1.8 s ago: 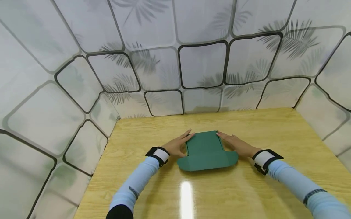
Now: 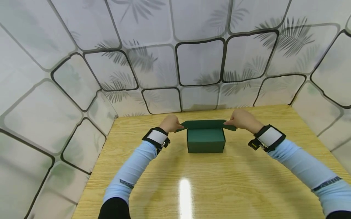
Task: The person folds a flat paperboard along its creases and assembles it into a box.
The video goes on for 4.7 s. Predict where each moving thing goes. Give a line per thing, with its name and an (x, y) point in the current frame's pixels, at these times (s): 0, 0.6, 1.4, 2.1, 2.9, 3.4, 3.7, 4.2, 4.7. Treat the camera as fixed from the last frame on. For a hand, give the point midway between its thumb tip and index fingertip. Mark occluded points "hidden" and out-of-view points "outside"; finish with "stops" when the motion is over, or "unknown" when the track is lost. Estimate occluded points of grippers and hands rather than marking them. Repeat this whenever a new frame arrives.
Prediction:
dark green paperboard box: (206, 137) (207, 138) (206, 141) (205, 144) (205, 144) (206, 143) (208, 141) (208, 147) (208, 149)
left hand: (180, 131) (188, 130) (189, 133) (191, 143) (198, 148) unknown
right hand: (229, 127) (220, 121) (220, 126) (218, 146) (210, 152) (223, 130) (217, 132) (219, 143) (218, 146)

